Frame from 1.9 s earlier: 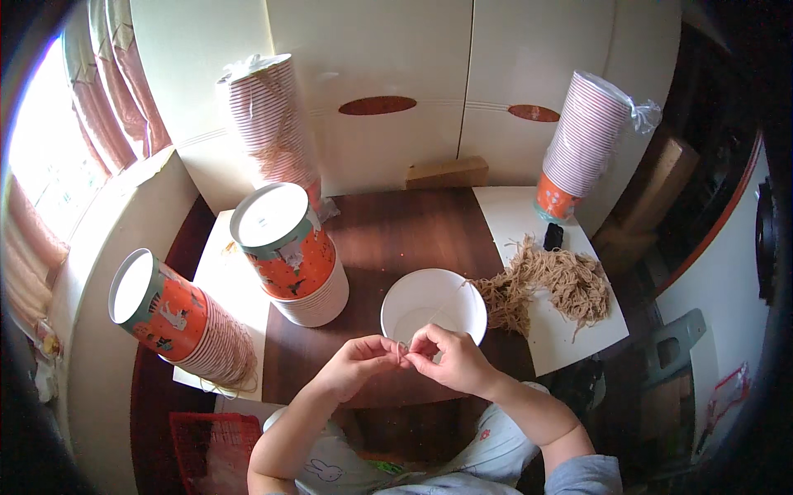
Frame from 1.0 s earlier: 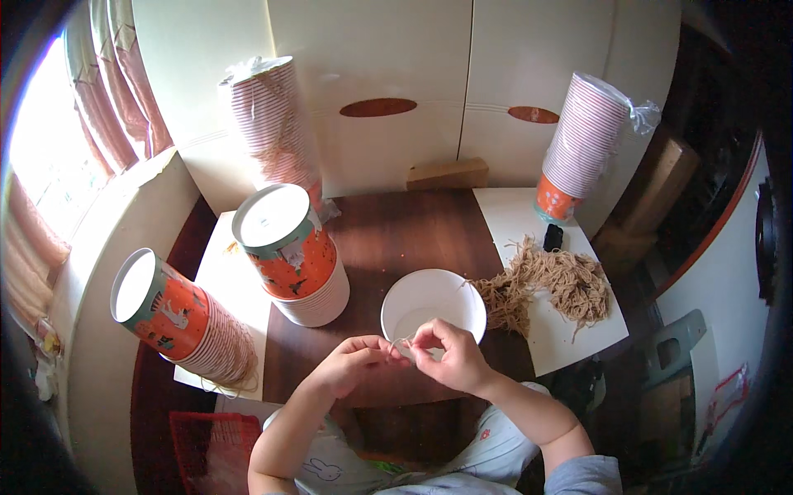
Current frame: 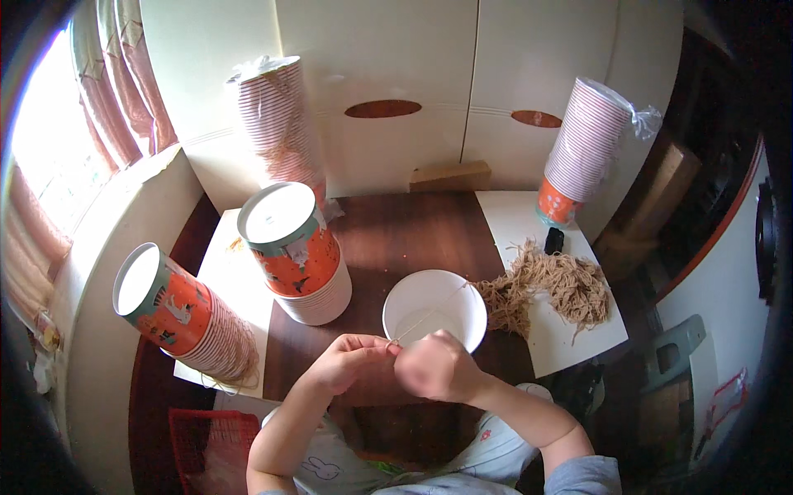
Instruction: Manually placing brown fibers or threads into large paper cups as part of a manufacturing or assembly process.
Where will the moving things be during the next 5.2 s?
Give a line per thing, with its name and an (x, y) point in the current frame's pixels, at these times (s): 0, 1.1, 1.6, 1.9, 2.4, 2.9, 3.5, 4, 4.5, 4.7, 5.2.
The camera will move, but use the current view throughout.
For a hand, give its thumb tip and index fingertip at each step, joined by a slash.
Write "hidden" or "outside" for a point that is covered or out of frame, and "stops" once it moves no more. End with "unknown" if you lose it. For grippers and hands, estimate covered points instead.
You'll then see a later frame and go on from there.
large paper cup with white interior: (435, 316) (435, 313) (435, 313) (434, 315) (435, 315) (435, 315) (435, 317) (436, 318) (428, 321) (424, 329) (441, 329)
piece of brown twine: (409, 330) (420, 335) (422, 335) (422, 337) (421, 339) (421, 339) (419, 335) (417, 329) (419, 311) (424, 314) (434, 326)
left hand: (381, 350)/(396, 350) (383, 352)/(384, 345) (388, 362)/(382, 357) (394, 368)/(391, 367) (394, 355)/(393, 352) (394, 350)/(390, 345) (392, 348)/(390, 342) (383, 342)/(379, 335) (387, 334)/(381, 330) (377, 333)/(371, 330) (373, 341)/(369, 340)
right hand: (405, 370)/(406, 367) (405, 346)/(410, 343) (407, 346)/(412, 342) (403, 354)/(407, 350) (406, 347)/(408, 344) (403, 347)/(406, 344) (404, 342)/(404, 339) (415, 333)/(414, 324) (408, 335)/(403, 293) (417, 329)/(404, 303) (415, 323)/(398, 311)

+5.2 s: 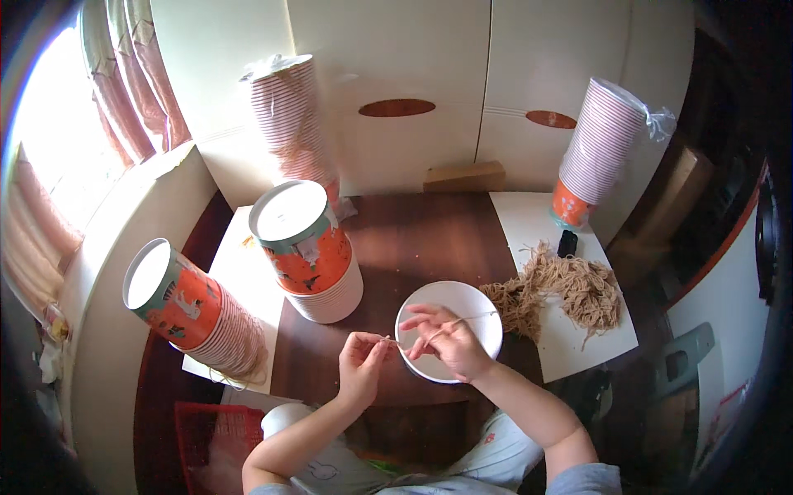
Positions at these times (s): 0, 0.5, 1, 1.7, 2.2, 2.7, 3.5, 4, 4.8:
piece of brown twine: (444, 328) (433, 323) (436, 323) (439, 332) (438, 332) (432, 343) (415, 343) (428, 327) (431, 326)
left hand: (382, 341)/(377, 340) (393, 347)/(390, 344) (397, 344)/(398, 340) (377, 338)/(378, 340) (382, 344)/(381, 342) (373, 335)/(373, 335) (371, 330)/(369, 327) (389, 358)/(394, 333) (408, 362)/(404, 341)
right hand: (424, 324)/(407, 312) (401, 340)/(401, 340) (402, 338)/(402, 338) (425, 321)/(417, 329) (426, 338)/(409, 318) (407, 385)/(397, 338) (414, 349)/(410, 344) (418, 341)/(408, 337) (436, 328)/(425, 326)

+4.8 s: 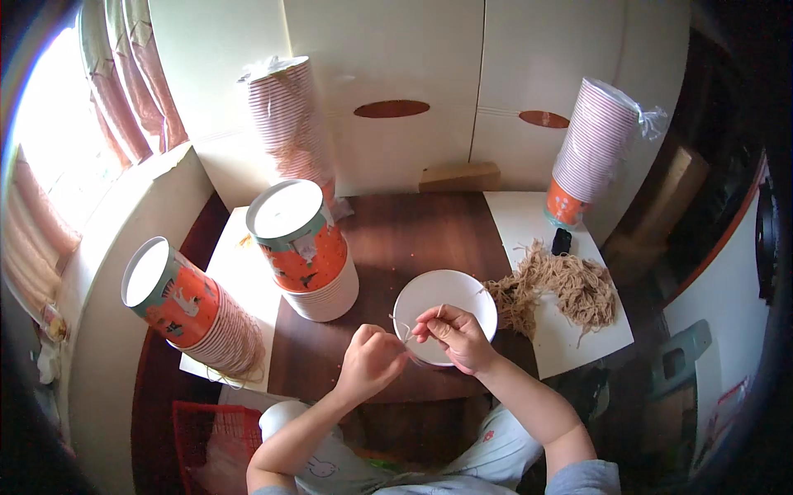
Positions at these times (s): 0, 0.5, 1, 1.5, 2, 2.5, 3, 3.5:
piece of brown twine: (426, 322) (431, 333) (418, 366) stops
left hand: (404, 358)/(399, 337) (405, 350)/(402, 347) (409, 372)/(407, 361) (406, 374)/(405, 364) stops
right hand: (431, 323)/(420, 322) (436, 338)/(430, 335) (426, 364)/(428, 361) (423, 367)/(425, 362) stops

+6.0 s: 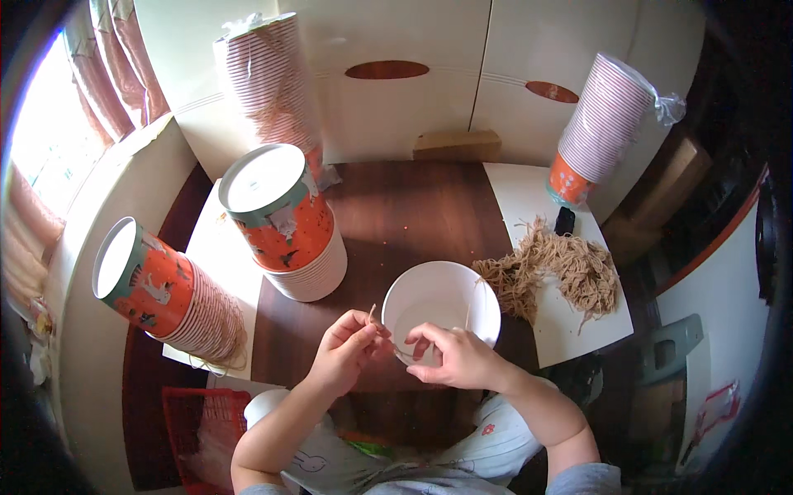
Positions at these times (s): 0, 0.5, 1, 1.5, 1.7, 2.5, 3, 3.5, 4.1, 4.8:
large paper cup with white interior: (441, 316) (441, 315) (452, 333) (459, 319) (466, 319) (466, 338) (458, 337) (469, 324) (469, 290) (464, 303)
piece of brown twine: (406, 354) (416, 348) (420, 334) (428, 355) (426, 354) (440, 337) (441, 345) (452, 369) (434, 335) (430, 324)
left hand: (369, 326)/(373, 328) (400, 360)/(394, 346) (400, 368)/(396, 363) (396, 363)/(397, 350) (387, 361)/(388, 343) (385, 332)/(387, 352) (422, 403)/(419, 384) (463, 393)/(448, 393) (401, 336)/(398, 347) (424, 335)/(428, 320)
right hand: (414, 362)/(413, 346) (416, 347)/(414, 342) (414, 342)/(418, 339) (418, 369)/(410, 342) (420, 361)/(420, 349) (439, 338)/(444, 338) (434, 346)/(435, 343) (455, 376)/(460, 358) (437, 341)/(447, 316) (443, 318)/(437, 318)

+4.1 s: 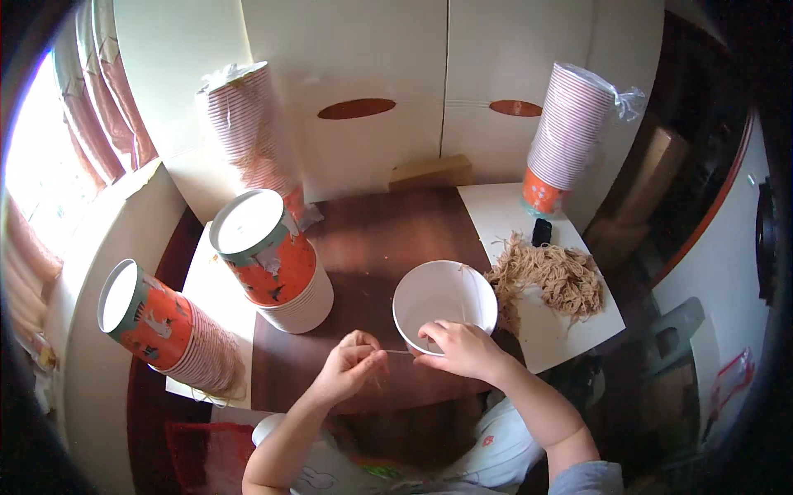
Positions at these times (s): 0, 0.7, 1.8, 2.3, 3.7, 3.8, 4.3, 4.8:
large paper cup with white interior: (445, 308) (439, 321) (437, 319) stops
piece of brown twine: (415, 353) (409, 342) (401, 344) (403, 334) (399, 355) stops
left hand: (383, 356)/(382, 367) (405, 353)/(408, 340) (393, 348)/(399, 352) (394, 352)/(400, 354) (394, 365)/(391, 355) (390, 362)/(388, 353) (390, 357)/(389, 350) (393, 354)/(394, 347)
right hand: (420, 358)/(427, 335) (420, 336)/(413, 336) (413, 345)/(411, 336) (406, 353)/(402, 345) stops

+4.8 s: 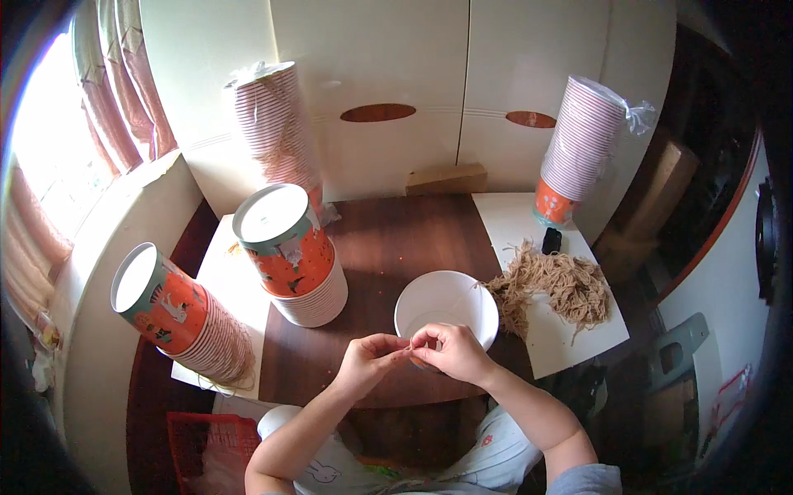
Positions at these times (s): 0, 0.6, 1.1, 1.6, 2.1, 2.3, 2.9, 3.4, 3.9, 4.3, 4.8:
piece of brown twine: (413, 348) (411, 350) (410, 353) (410, 349) (418, 347) (417, 344) (412, 343) (414, 341) (420, 338) (414, 339) (428, 316)
right hand: (415, 350)/(415, 344) (417, 351)/(417, 347) (414, 356)/(411, 337) (413, 349)/(416, 345) (415, 343)/(416, 340) (414, 345)/(415, 342) (414, 343)/(414, 339) (416, 339)/(418, 337) (419, 336)/(421, 337) (415, 335)/(416, 335) (416, 316)/(422, 303)

